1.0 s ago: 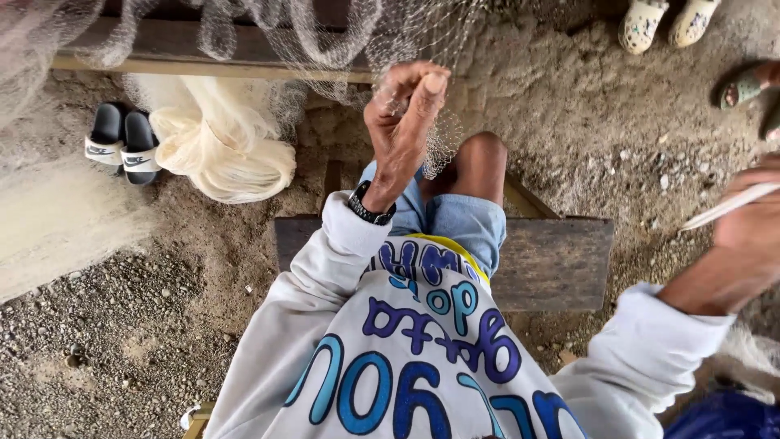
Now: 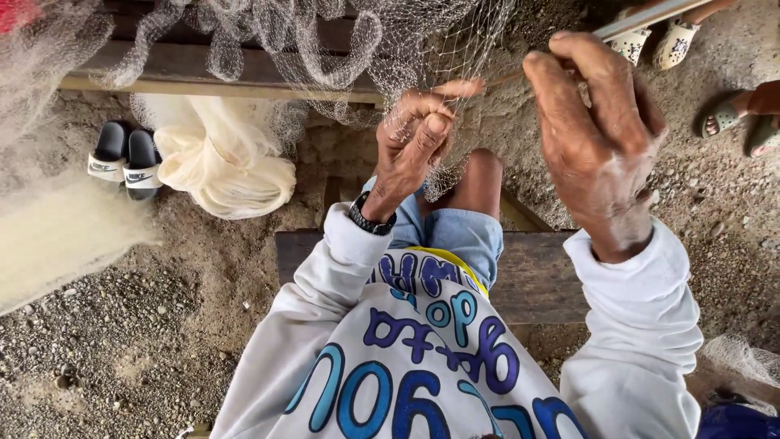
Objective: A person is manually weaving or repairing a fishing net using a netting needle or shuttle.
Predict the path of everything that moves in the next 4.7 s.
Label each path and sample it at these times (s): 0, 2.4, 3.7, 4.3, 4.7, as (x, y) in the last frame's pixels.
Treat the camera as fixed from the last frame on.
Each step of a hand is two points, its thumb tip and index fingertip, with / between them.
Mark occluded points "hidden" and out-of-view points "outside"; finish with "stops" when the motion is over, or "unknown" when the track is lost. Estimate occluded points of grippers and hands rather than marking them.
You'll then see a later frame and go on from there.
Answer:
netting needle: (606, 33) (758, 321) hidden hidden (585, 156)
white mesh fishing net: (433, 49) (476, 93) (460, 104) (456, 97) (458, 91)
left hand: (438, 119)/(450, 121) (477, 150)/(489, 145) (450, 170)/(475, 163) (443, 162)/(478, 161) (488, 158)/(480, 147)
right hand: (534, 50)/(541, 54) outside (472, 321)/(458, 304) (391, 356)/(368, 339) (549, 135)/(559, 127)

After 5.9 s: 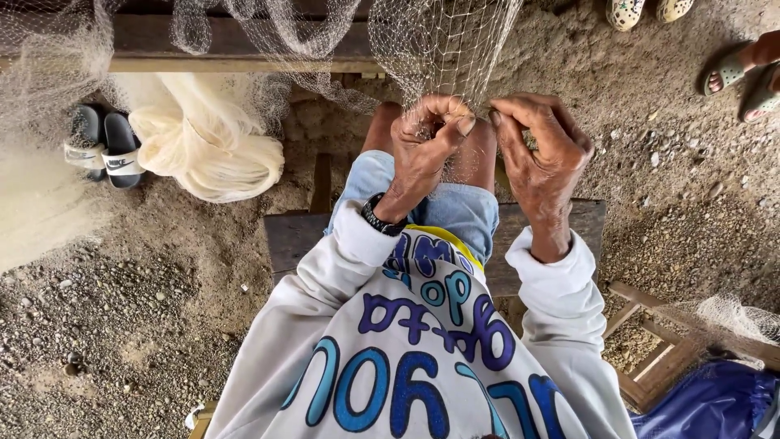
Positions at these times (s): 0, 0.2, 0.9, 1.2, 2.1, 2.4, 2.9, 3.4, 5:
netting needle: (530, 140) (528, 140) (672, 181) (621, 76) (485, 268) (464, 297) (496, 272) (471, 274) hidden
white mesh fishing net: (444, 51) (443, 51) (441, 49) (448, 52) (457, 51) (463, 56) (454, 55) (463, 67) (453, 72)
left hand: (471, 118)/(468, 118) (471, 118)/(468, 119) (469, 119)/(469, 101) (420, 117)/(467, 111) (447, 109)/(480, 104) (425, 103)/(466, 92) (450, 112)/(491, 113) (445, 122)/(474, 122) (421, 127)/(472, 126)
right hand: (502, 106)/(500, 101) (503, 110)/(501, 103) (697, 196)/(690, 197) (555, 112)/(565, 102) (514, 313)/(500, 315) (448, 278)/(438, 270) (482, 254)/(474, 254) (453, 251)/(447, 250) (552, 259)/(550, 241)

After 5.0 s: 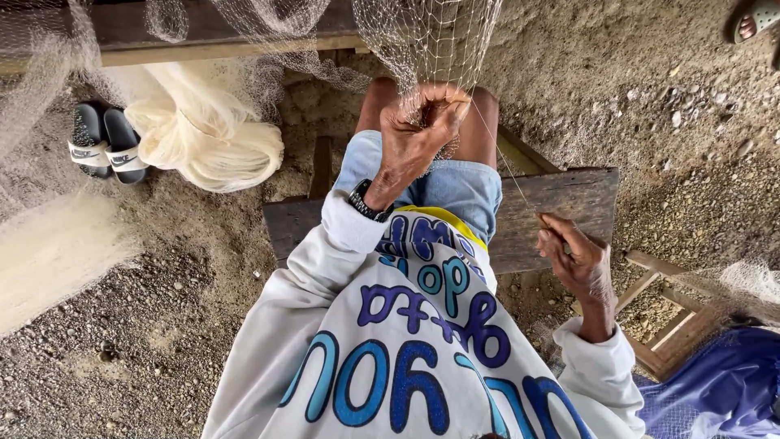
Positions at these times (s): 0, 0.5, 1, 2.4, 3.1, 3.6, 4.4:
white mesh fishing net: (433, 43) (435, 42) (439, 47) (445, 48) (439, 46) (439, 51) (405, 31)
left hand: (405, 105)/(455, 101) (444, 108)/(464, 102) (457, 104)/(463, 92) (476, 99)/(447, 99) (438, 116)/(458, 105) (469, 124)/(467, 111) (430, 106)/(420, 100)
right hand: (546, 237)/(544, 219) (538, 237)/(536, 218) (510, 245)/(509, 228) (463, 246)/(450, 232) (545, 232)/(544, 217) (466, 248)/(459, 233) (317, 264)/(286, 248)

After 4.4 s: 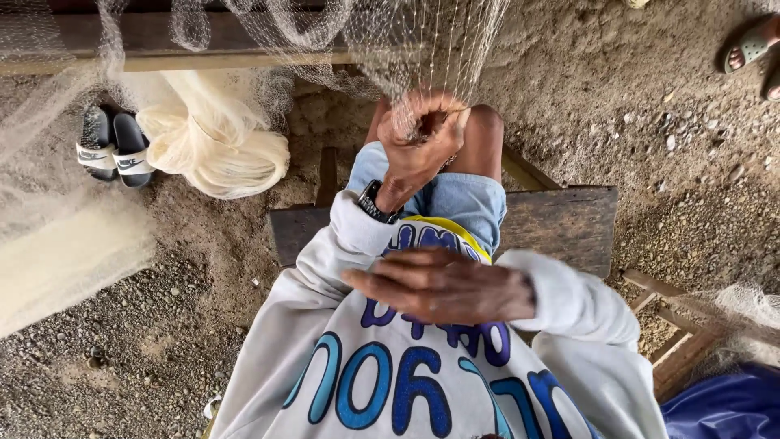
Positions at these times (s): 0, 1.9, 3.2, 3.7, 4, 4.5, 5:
netting needle: hidden hidden hidden hidden (770, 271) (536, 137) (514, 121)
left hand: (453, 118)/(444, 112) (432, 117)/(449, 84) (451, 122)/(442, 109) (422, 115)/(454, 103) (437, 109)/(468, 96) (451, 98)/(466, 89) (466, 93)/(478, 84)
right hand: (357, 262)/(328, 246) (479, 258)/(459, 246) (562, 81)/(566, 64) (697, 189)/(779, 198) (735, 274)/outside (516, 110)/(513, 110) (484, 118)/(487, 99)

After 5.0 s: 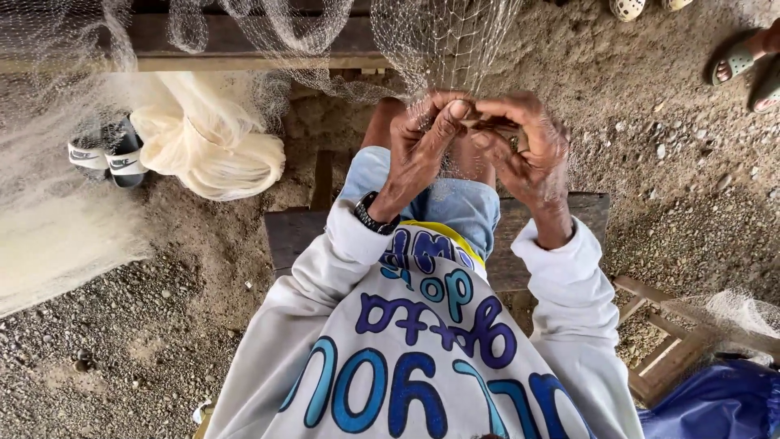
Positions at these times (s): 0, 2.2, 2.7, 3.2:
white mesh fishing net: (441, 46) (416, 28) (440, 43) (439, 40)
left hand: (465, 105)/(477, 95) (424, 90)/(434, 84) (389, 103)/(449, 118) (441, 114)/(453, 114)

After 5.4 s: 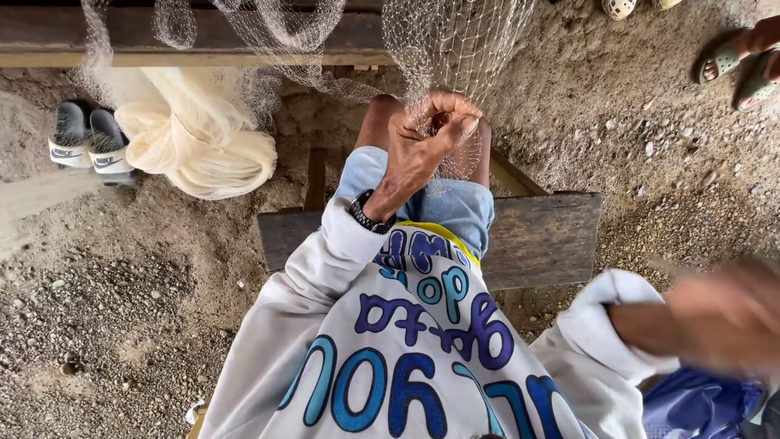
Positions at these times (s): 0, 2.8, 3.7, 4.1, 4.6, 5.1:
netting needle: hidden (614, 162) (554, 127) (536, 115) (542, 132) (470, 127)
white mesh fishing net: (451, 49) (481, 52) (459, 36) (470, 40) (447, 57) (378, 91)
left hand: (420, 115)/(448, 111) (495, 122)/(490, 138) (477, 107)/(484, 99) (479, 121)/(491, 105) (390, 84)/(391, 71) (315, 191)/(314, 193)
right hand: (764, 308)/(737, 293) (596, 133)/(577, 137) (518, 105)/(514, 100) (497, 120)/(491, 110) (494, 115)/(497, 116) (428, 127)/(430, 129)

